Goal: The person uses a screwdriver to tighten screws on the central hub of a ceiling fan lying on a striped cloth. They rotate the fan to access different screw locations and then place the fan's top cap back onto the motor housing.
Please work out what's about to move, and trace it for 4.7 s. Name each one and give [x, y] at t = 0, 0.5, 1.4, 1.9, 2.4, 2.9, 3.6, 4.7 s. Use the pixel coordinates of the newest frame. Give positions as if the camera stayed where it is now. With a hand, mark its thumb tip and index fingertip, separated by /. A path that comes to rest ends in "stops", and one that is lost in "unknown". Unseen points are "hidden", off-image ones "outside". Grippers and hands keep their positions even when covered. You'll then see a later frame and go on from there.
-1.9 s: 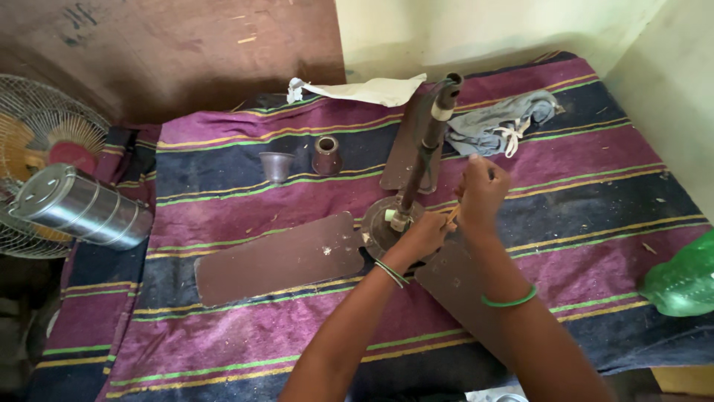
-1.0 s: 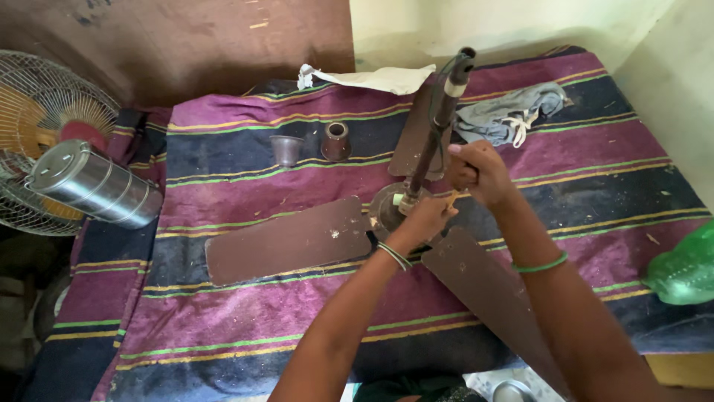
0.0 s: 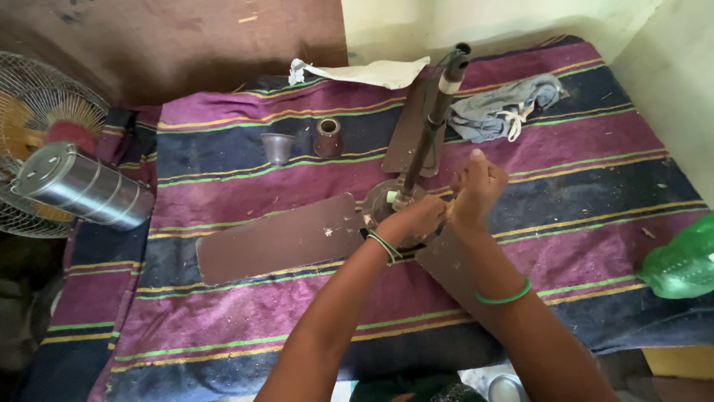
green-handled screwdriver: [454, 198] [461, 189] [450, 193] [452, 193] [457, 181] stops
left hand: [441, 216]/[439, 220] [451, 212]/[445, 210] [448, 213]/[442, 216] [443, 218]/[442, 220] [451, 215]/[446, 217] [456, 204]/[450, 206] [452, 211]/[445, 210] [447, 212]/[443, 213]
right hand: [476, 154]/[473, 185] [453, 165]/[460, 188] [451, 157]/[453, 180] [461, 157]/[458, 179] [444, 181]/[458, 198] [472, 142]/[479, 165] [455, 156]/[471, 175] [456, 143]/[457, 166]

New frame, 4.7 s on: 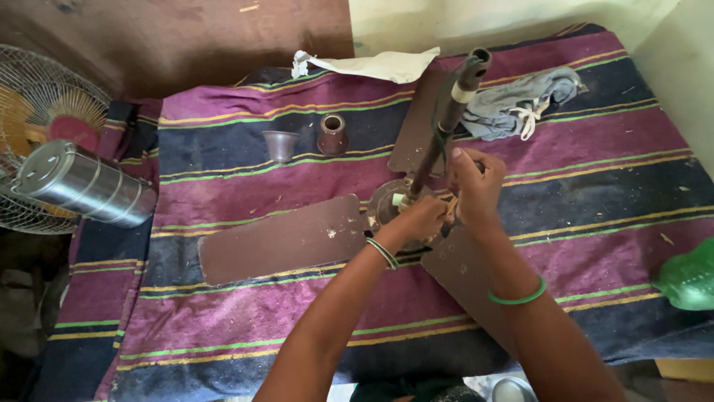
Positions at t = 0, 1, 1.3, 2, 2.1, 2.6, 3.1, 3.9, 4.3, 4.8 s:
brown three-blade ceiling fan: [402, 207] [386, 212] [393, 219] [400, 216] [401, 218] [395, 223] [394, 228] [395, 225] [397, 223] [398, 219]
green-handled screwdriver: [457, 197] [441, 225] [441, 243] [495, 195] [493, 187] [459, 167] [458, 179] [476, 211] [482, 212] [488, 225]
left hand: [447, 216]/[444, 217] [400, 240]/[405, 228] [391, 235]/[386, 211] [424, 185]/[415, 198] [421, 191]/[412, 201] [417, 210]/[413, 200] [416, 206]/[413, 199] [407, 194]/[399, 182] [402, 203]/[397, 194] [404, 195]/[399, 183]
right hand: [456, 152]/[457, 176] [446, 198]/[447, 215] [453, 220]/[453, 239] [513, 158]/[511, 180] [504, 147]/[505, 168] [453, 115]/[453, 123] [449, 126]/[455, 132] [450, 167]/[450, 169] [457, 167]/[458, 169] [472, 175]/[473, 178]

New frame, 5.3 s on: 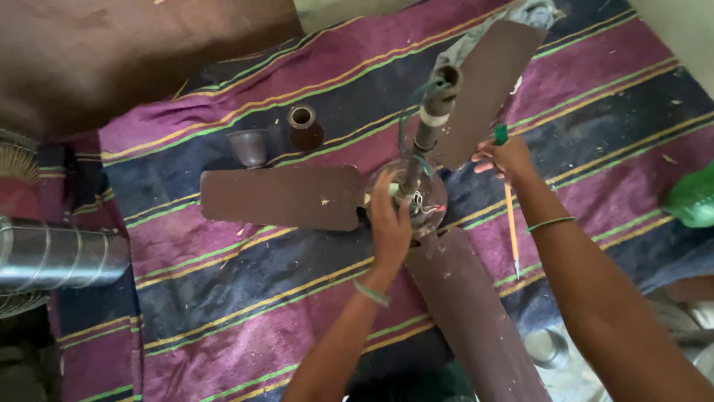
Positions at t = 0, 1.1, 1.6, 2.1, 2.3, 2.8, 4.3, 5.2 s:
brown three-blade ceiling fan: [408, 198] [401, 178] [408, 196] [419, 235] [416, 234] [426, 236] [381, 209] [396, 190]
green-handled screwdriver: [509, 199] [527, 251] [536, 253] [474, 195] [467, 174] [549, 226] [462, 203] [494, 215]
left hand: [408, 201]/[392, 179] [444, 301]/[440, 301] [433, 314]/[426, 310] [420, 327]/[406, 323] [419, 330]/[411, 329] [381, 316]/[370, 320] [332, 150]/[325, 132] [370, 90]/[371, 77]
right hand: [483, 146]/[481, 147] [506, 208]/[516, 224] [515, 214]/[506, 187] [427, 137]/[448, 79] [422, 110]/[423, 104] [531, 145]/[524, 148] [458, 140]/[457, 141] [543, 188]/[535, 195]

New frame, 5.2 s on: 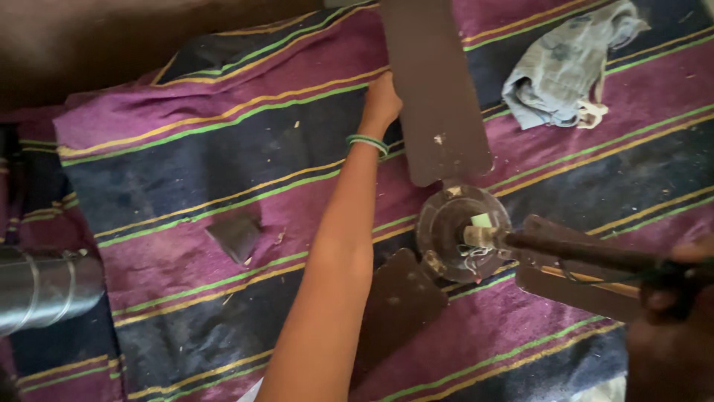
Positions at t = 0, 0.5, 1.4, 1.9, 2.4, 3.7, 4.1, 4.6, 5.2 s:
brown three-blade ceiling fan: [463, 233] [458, 241] [464, 242] [467, 250] [483, 271] [461, 260] [465, 259] [450, 228] [442, 225]
green-handled screwdriver: [608, 286] [615, 293] [599, 259] [596, 265] [611, 285] [617, 289] [636, 264] [644, 257] [625, 257]
dark brown fan canopy cap: hidden [376, 111] [330, 160] [304, 212] [305, 245] [291, 229] stops
left hand: [394, 90]/[396, 74] [376, 101]/[367, 93] [308, 142]/[303, 141] [283, 200]/[276, 193] [308, 252]/[293, 233] [364, 286]/[352, 298] [450, 297]/[453, 283] [469, 272]/[471, 259] [480, 242]/[479, 226]
right hand: [697, 271]/[663, 268] [709, 277]/[676, 270] [644, 199]/[653, 197] [626, 190]/[619, 191] [632, 197]/[632, 194] [649, 219]/[617, 191] [684, 192]/[664, 197] [684, 206]/[679, 233] [648, 225]/[665, 240]

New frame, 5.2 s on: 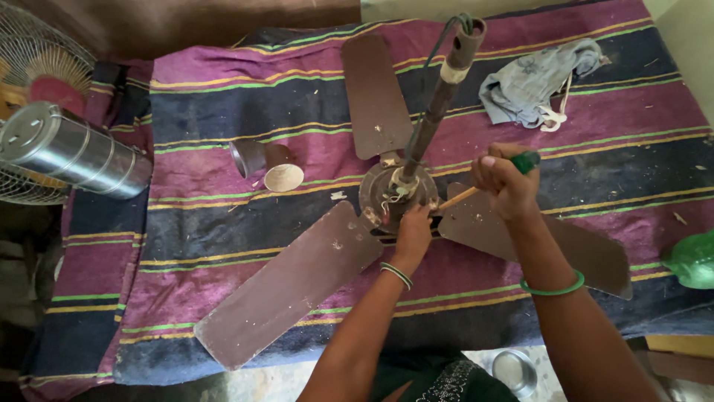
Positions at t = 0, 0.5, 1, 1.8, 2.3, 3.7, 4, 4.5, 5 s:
green-handled screwdriver: [477, 189] [477, 187] [475, 185] [468, 181] [459, 179] [472, 187] [471, 188] [474, 187] [466, 196]
left hand: [431, 221]/[433, 207] [429, 225]/[432, 208] [428, 226]/[431, 207] [437, 212]/[440, 208] [452, 210]/[437, 213] stops
right hand: [490, 160]/[509, 180] [489, 157]/[507, 176] [488, 154]/[505, 173] [467, 158]/[476, 170] [471, 128]/[489, 156] [490, 132]/[493, 173] [493, 120]/[511, 161] [520, 118]/[508, 163] [506, 135]/[488, 169]

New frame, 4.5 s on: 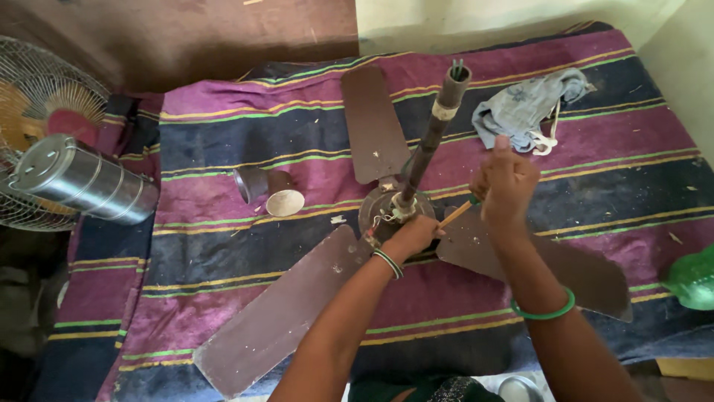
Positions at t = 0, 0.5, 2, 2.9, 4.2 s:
green-handled screwdriver: [466, 205] [459, 214] [464, 206] [442, 208] [444, 216]
right hand: [506, 140]/[498, 182] [494, 156]/[479, 188] [493, 149]/[493, 184] [452, 160]/[454, 190] [455, 163]/[461, 197]

